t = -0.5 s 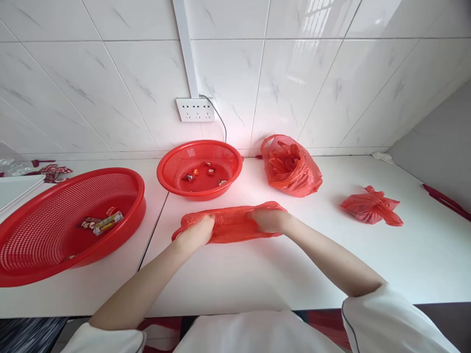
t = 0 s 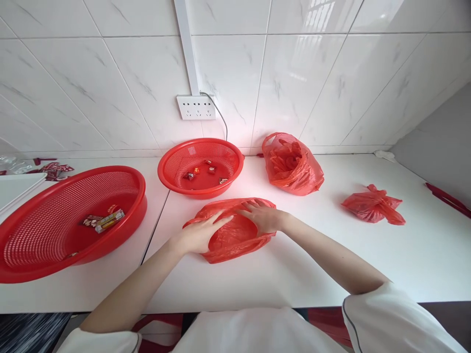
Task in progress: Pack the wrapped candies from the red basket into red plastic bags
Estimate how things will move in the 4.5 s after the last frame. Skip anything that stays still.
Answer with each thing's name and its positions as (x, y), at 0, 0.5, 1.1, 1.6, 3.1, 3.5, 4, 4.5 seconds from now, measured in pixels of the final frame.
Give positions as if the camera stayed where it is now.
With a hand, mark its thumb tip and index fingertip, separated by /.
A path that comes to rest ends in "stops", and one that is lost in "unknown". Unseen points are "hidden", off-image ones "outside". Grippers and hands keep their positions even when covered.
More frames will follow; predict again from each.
red plastic bag: (233, 232) (231, 231) (221, 226) (221, 226) (218, 222) (227, 217) stops
red plastic basket: (201, 168) (201, 168) (195, 168) (208, 160) (202, 144) (204, 144) (209, 149) (195, 145)
red wrapped candy: hidden hidden hidden hidden hidden hidden (220, 202) (231, 197)
left hand: (206, 246)/(230, 217) (218, 233)/(220, 213) (207, 199)/(210, 194) (209, 206)/(206, 207) (207, 201)/(205, 196) (213, 202)/(210, 191) (215, 203)/(215, 196) (208, 199)/(208, 194)
right hand: (254, 235)/(234, 211) (254, 233)/(239, 210) (228, 215)/(220, 212) (234, 208)/(234, 211) (223, 232)/(225, 234) (221, 203)/(218, 204) (226, 206)/(212, 200) (232, 199)/(224, 196)

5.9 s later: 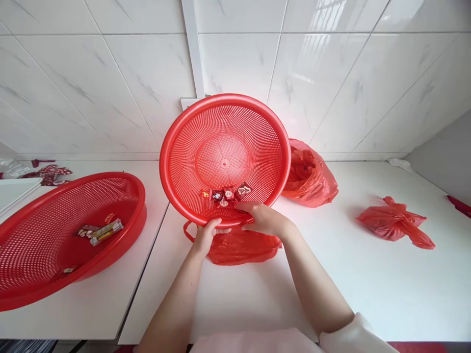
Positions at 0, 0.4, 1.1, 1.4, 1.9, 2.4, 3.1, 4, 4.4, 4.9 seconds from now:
red plastic basket: (224, 161) (214, 158) (227, 160) (214, 157) (213, 154) (254, 164) (209, 154) (224, 161) (206, 153) (231, 157)
orange wrapped candy: (205, 194) (205, 194) (205, 194) (205, 194) (205, 194) (216, 204) (232, 217) hidden hidden hidden
dark wrapped candy: (217, 195) (217, 195) (217, 195) (217, 195) (217, 195) (217, 195) (217, 195) (230, 215) (238, 220) (234, 229)
red wrapped candy: (229, 193) (229, 193) (229, 193) (229, 193) (229, 193) (229, 193) (229, 193) (229, 193) (229, 193) (238, 198)
red wrapped candy: hidden (248, 214) (246, 225) (245, 230) (245, 230) hidden hidden hidden hidden hidden
red wrapped candy: (224, 203) (224, 203) (227, 211) (245, 207) (235, 232) hidden hidden hidden hidden hidden
left hand: (222, 218)/(220, 209) (217, 215)/(212, 203) (222, 219)/(220, 210) (217, 215)/(214, 203) (214, 214)/(210, 206) (237, 228)/(231, 210) (215, 214)/(213, 201) (221, 218)/(221, 208) (212, 214)/(208, 200) (221, 220)/(221, 209)
right hand: (245, 225)/(233, 208) (247, 221)/(235, 221) (231, 221)/(221, 211) (240, 211)/(235, 206) (244, 210)/(238, 211) (224, 218)/(219, 195) (235, 210)/(225, 208) (229, 232)/(222, 213) (238, 218)/(229, 218) (230, 216)/(230, 197)

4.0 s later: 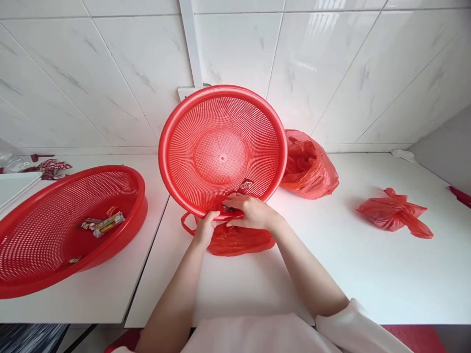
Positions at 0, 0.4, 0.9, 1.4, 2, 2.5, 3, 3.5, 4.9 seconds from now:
red plastic basket: (222, 153) (204, 145) (230, 148) (201, 151) (226, 151) (215, 152) (196, 151) (203, 109) outside
dark wrapped candy: (229, 206) (236, 211) (233, 220) (230, 227) (230, 227) (230, 227) hidden hidden hidden
red and white wrapped candy: (246, 184) (246, 184) (246, 184) (246, 184) (236, 188) (236, 206) hidden hidden hidden
red wrapped candy: (224, 183) (224, 183) (236, 190) (236, 204) (256, 223) (256, 223) (256, 223) (256, 223) hidden
left hand: (220, 210)/(221, 200) (212, 206)/(207, 193) (221, 212)/(220, 201) (209, 206)/(212, 198) (219, 211)/(218, 201) (214, 208)/(216, 205) (208, 206)/(209, 204) (164, 223)/(157, 203) unknown
right hand: (228, 224)/(221, 205) (237, 209)/(228, 210) (229, 208)/(230, 190) (236, 207)/(226, 198) (240, 195)/(236, 186) (238, 205)/(230, 206) (251, 201)/(236, 195) (265, 180)/(275, 167) (149, 252)/(147, 232)

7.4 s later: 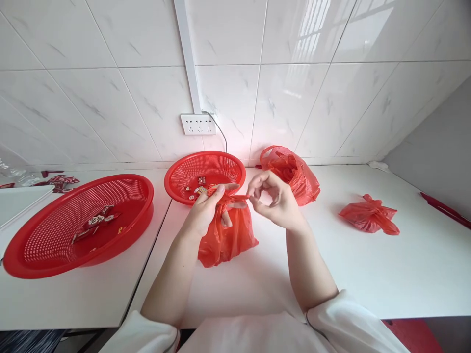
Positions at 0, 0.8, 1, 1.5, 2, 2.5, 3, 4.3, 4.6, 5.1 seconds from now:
red plastic bag: (226, 233) (231, 228) (228, 228) (234, 221) (241, 216) (320, 229) (409, 243) stops
red bag of spare bags: (293, 173) (293, 173) (293, 173) (293, 173) (293, 173) (293, 173) (293, 173) (292, 177) (301, 180) (295, 181)
left hand: (227, 187)/(238, 190) (219, 199)/(227, 197) (207, 198)/(218, 195) (185, 200)/(193, 181) (188, 207)/(200, 194) (212, 214)/(216, 207) (212, 213)/(215, 207) (215, 209)/(217, 204) stops
right hand: (252, 203)/(249, 194) (241, 193)/(239, 190) (240, 194)/(240, 193) (276, 202)/(280, 197) (306, 198)/(305, 192) unknown

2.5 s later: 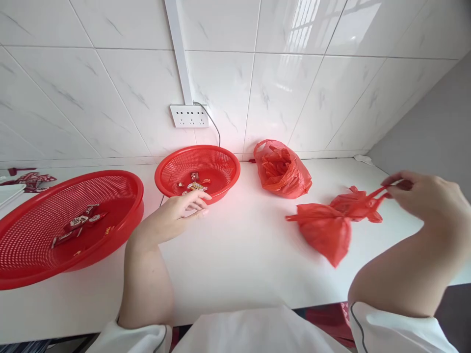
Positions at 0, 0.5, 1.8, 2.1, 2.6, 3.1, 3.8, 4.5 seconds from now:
red plastic bag: (314, 221) (393, 230) stops
red bag of spare bags: (283, 169) (283, 169) (286, 171) (295, 174) (288, 174) (278, 175) (285, 161) (285, 161)
red plastic bag: hidden hidden hidden hidden hidden hidden (235, 188) (232, 206)
left hand: (209, 210)/(212, 203) (209, 209)/(211, 202) (211, 205)/(213, 200) (212, 205)/(214, 200) (211, 205)/(212, 201) (216, 208)/(218, 203) (228, 183)/(232, 174) (239, 204)/(233, 193)

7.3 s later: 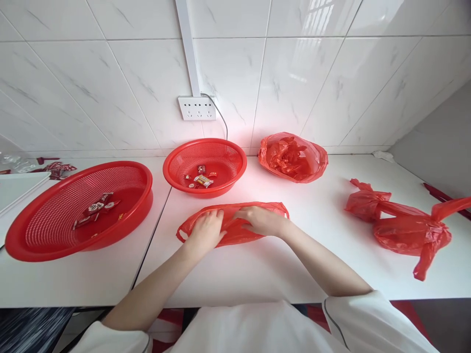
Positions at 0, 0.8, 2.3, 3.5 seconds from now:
red plastic basket: (205, 167) (205, 167) (224, 149) (211, 148)
left hand: (220, 233)/(221, 218) (216, 236)/(223, 213) (220, 209)/(230, 205) (216, 204)/(222, 197)
right hand: (247, 225)/(239, 226) (254, 234)/(236, 206) (240, 195)/(234, 184) unknown

